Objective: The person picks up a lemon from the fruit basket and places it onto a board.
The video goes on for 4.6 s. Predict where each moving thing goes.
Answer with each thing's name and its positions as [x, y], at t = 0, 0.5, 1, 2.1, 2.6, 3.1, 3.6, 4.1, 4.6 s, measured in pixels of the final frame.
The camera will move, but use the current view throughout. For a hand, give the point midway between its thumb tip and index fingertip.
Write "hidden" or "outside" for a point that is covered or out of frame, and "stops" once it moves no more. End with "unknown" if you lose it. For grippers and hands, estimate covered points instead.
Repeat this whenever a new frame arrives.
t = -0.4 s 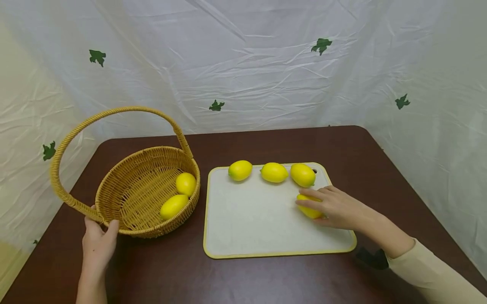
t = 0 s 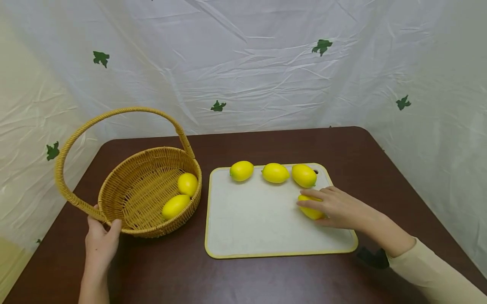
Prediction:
right hand: [313, 211] [312, 211] [312, 210] [291, 191] [236, 184] [188, 192] [171, 211] [179, 208] [179, 207]

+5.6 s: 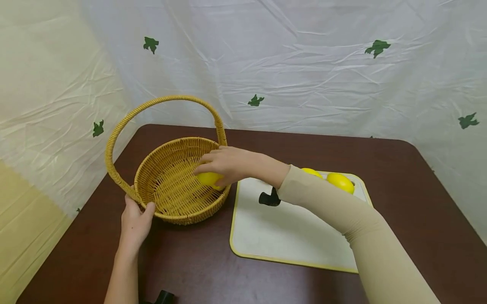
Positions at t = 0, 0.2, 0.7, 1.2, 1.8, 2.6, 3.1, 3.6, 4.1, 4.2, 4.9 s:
yellow lemon: [210, 176] [223, 165] [257, 163] [290, 176] [313, 201] [315, 211] [312, 211] [311, 209] [310, 202] stops
right hand: [215, 180] [226, 170] [260, 168] [292, 180] [315, 203] [315, 214] [312, 215] [313, 214] [318, 213] stops

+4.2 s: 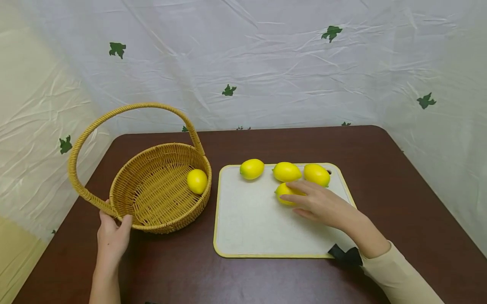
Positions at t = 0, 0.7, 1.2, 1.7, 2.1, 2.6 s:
right hand: [296, 204] [297, 204] [295, 201] [262, 185] [223, 177] [193, 171]

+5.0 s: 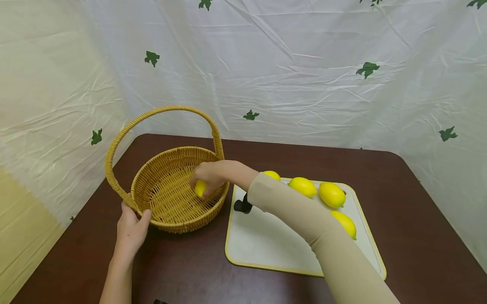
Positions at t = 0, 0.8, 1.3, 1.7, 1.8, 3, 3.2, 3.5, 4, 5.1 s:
yellow lemon: [204, 187] [237, 180] [263, 201] [275, 216] [275, 217] [270, 210] [270, 210] [270, 208] [268, 207] [263, 204]
right hand: [207, 193] [239, 187] [264, 208] [276, 220] [277, 221] [270, 214] [270, 213] [271, 211] [272, 211] [275, 208]

